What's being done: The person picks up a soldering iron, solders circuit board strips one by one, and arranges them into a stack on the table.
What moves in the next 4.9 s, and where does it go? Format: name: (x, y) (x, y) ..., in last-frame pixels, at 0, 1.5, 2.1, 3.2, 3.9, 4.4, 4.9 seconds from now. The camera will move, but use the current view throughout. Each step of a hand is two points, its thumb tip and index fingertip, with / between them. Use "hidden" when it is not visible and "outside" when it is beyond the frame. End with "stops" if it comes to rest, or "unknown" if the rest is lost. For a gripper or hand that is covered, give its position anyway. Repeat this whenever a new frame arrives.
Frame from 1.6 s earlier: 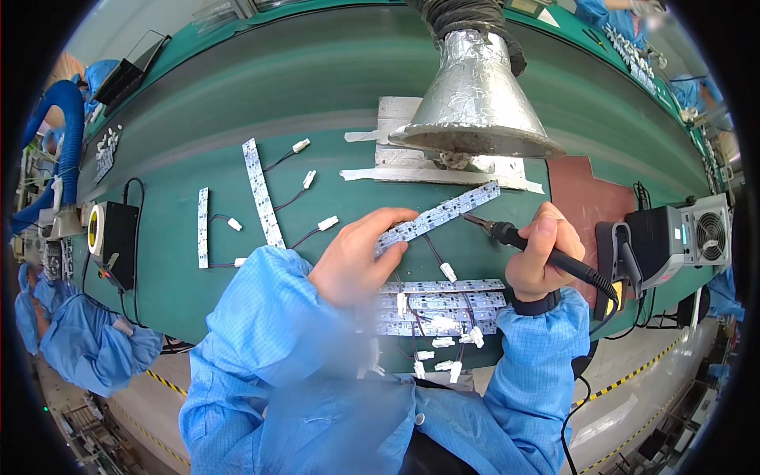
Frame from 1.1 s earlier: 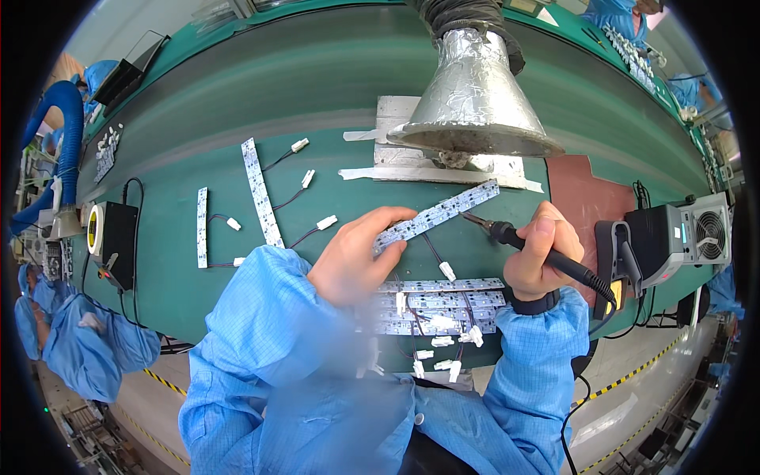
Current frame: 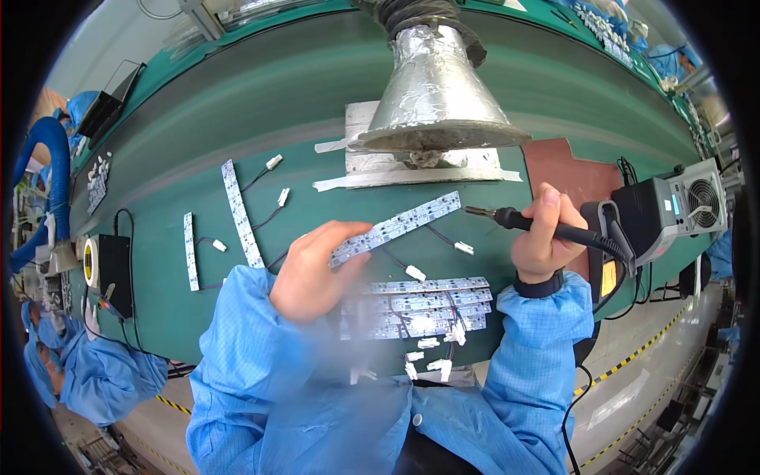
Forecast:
black soldering iron: (540, 226) (575, 209) (574, 204) (571, 202) (569, 203) (581, 222) (486, 296)
white circuit board strip with wires: (397, 226) (391, 225) (208, 213) (269, 186) stops
white circuit board strip with wires: (422, 285) (422, 285) (422, 285) (422, 285) (420, 286) (429, 230) (423, 229)
left hand: (364, 257)/(366, 229) (358, 254)/(359, 228) (226, 252)/(215, 237) (277, 199)/(269, 175) (379, 299)/(384, 266) (394, 260)/(401, 235) (394, 258)/(399, 228)
right hand: (551, 191)/(530, 198) (595, 180)/(571, 200) (597, 176)/(571, 197) (585, 171)/(563, 192) (585, 172)/(562, 192) (605, 192)/(577, 212) (486, 270)/(487, 281)

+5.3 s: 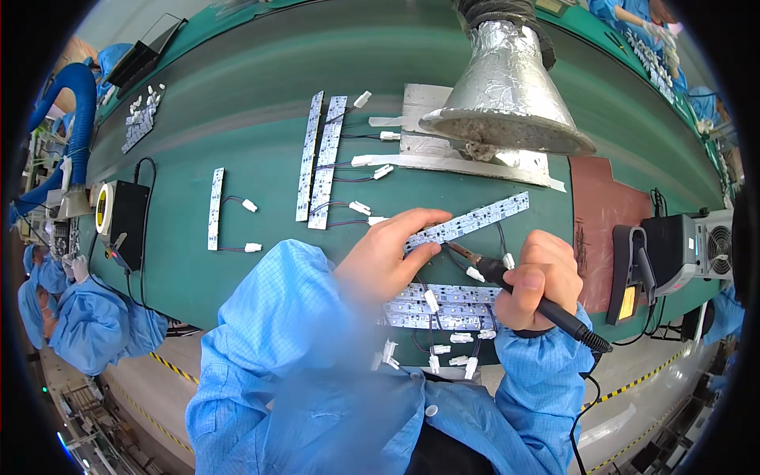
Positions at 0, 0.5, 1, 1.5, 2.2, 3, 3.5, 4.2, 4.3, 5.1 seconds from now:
black soldering iron: (525, 291) (521, 291) (575, 255) (561, 255) (598, 241) (594, 230) (594, 230) (619, 231) (616, 229) (613, 226)
white circuit board strip with wires: (469, 221) (467, 221) (465, 222) (465, 222) (466, 222) (467, 221) (467, 220) (365, 214) (301, 182) (298, 158)
right hand: (522, 265)/(524, 279) (522, 269)/(518, 278) (595, 226)/(575, 250) (571, 218)/(560, 248) (616, 210)/(593, 222) (605, 194)/(585, 219) (604, 195)/(583, 219) (637, 204)/(615, 217) (635, 202)/(611, 218) (633, 199)/(609, 215)

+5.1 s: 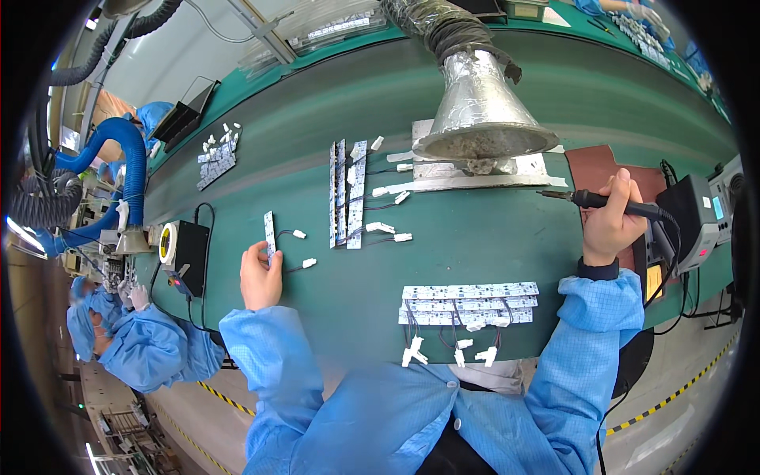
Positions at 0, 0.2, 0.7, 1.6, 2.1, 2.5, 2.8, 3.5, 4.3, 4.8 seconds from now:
black soldering iron: (612, 204) (613, 206) (612, 202) (520, 270) (512, 267) (512, 267) (563, 238) (551, 236) (591, 216) (588, 211)
white circuit board strip with wires: (470, 291) (470, 291) (476, 292) (478, 226) stops
left hand: (279, 254)/(266, 245) (281, 245)/(270, 237) (439, 300)/(442, 276) (446, 254)/(452, 229) (447, 254)/(452, 228) (447, 254)/(452, 228) (448, 261)/(453, 228) stops
right hand: (623, 172)/(606, 195) (623, 173)/(606, 196) (622, 171)/(604, 193) (519, 248)/(523, 263) (508, 245)/(514, 259) (504, 245)/(516, 261) (571, 206)/(564, 233) (552, 203)/(551, 227) (600, 181)/(585, 201) (591, 176)/(579, 199)

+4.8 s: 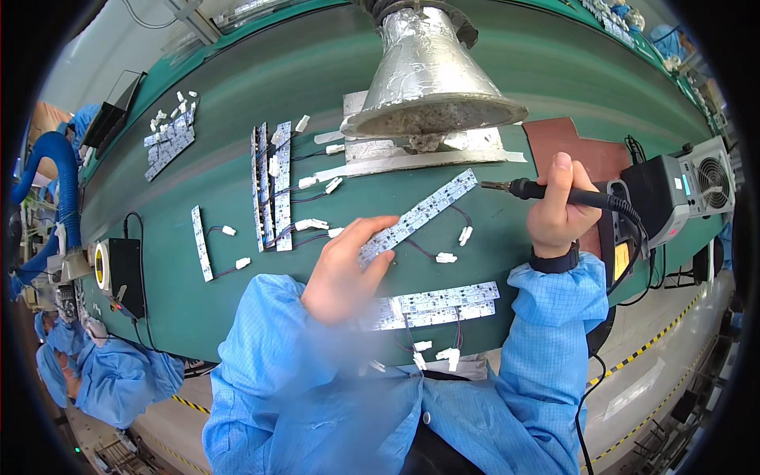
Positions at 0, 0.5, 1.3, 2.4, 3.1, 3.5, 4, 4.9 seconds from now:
black soldering iron: (556, 194) (566, 191) (581, 186) (568, 181) (530, 252) (485, 268) (476, 266) (526, 225)
white circuit board strip with wires: (419, 215) (419, 215) (376, 235) (247, 191) stops
white circuit board strip with wires: (431, 298) (431, 298) (431, 298) (430, 296) (424, 210) stops
left hand: (388, 254)/(392, 220) (387, 254)/(392, 222) (336, 290)/(332, 252) (390, 320)/(395, 294) (392, 244)/(397, 212) stops

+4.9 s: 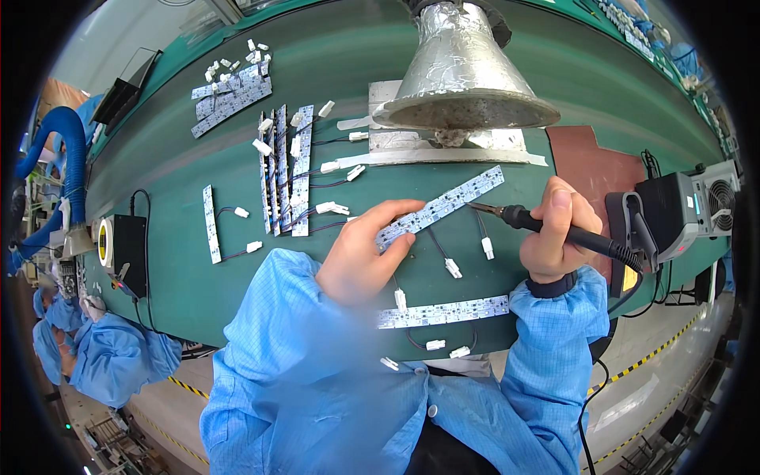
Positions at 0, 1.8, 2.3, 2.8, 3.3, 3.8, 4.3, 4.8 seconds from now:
black soldering iron: (549, 228) (545, 226) (581, 201) (577, 198) (582, 197) (601, 193) (593, 194) (593, 193)
white circuit board strip with wires: (442, 207) hidden (441, 207) (443, 206) (442, 206) (332, 221) (258, 172) (259, 173)
right hand: (554, 188)/(551, 222) (555, 189)/(537, 200) (592, 165)/(571, 180) (584, 160)/(566, 185) (592, 162)/(572, 187) (616, 165)/(595, 182) (606, 161)/(585, 184) (605, 159)/(583, 181)

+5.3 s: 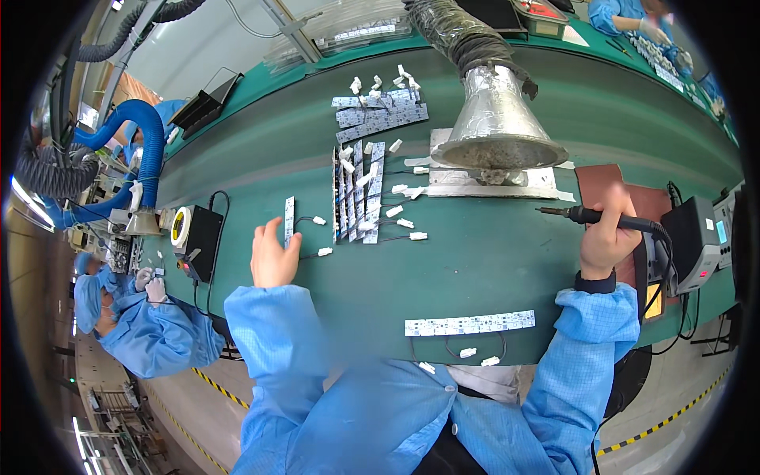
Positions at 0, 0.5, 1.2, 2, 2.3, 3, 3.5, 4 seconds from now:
white circuit board strip with wires: (374, 194) (374, 194) (366, 180) hidden hidden hidden hidden hidden
white circuit board strip with wires: (289, 226) (334, 191) hidden hidden hidden hidden hidden hidden
bunch of circuit board strips: (380, 114) (380, 114) (380, 114) (380, 114) (380, 114) (446, 64) (430, 66) (374, 94)
left hand: (295, 235)/(280, 217) (328, 200)/(321, 186) (364, 222)/(352, 193) (310, 124)/(297, 105) (376, 140)/(374, 130) (439, 83)/(417, 77) (431, 85)/(405, 69) (360, 100)/(361, 89)
right hand: (615, 188)/(600, 211) (610, 186)/(596, 210) (607, 186)/(592, 212) (621, 199)/(608, 225) (620, 197)/(607, 224) (619, 196)/(604, 220) stops

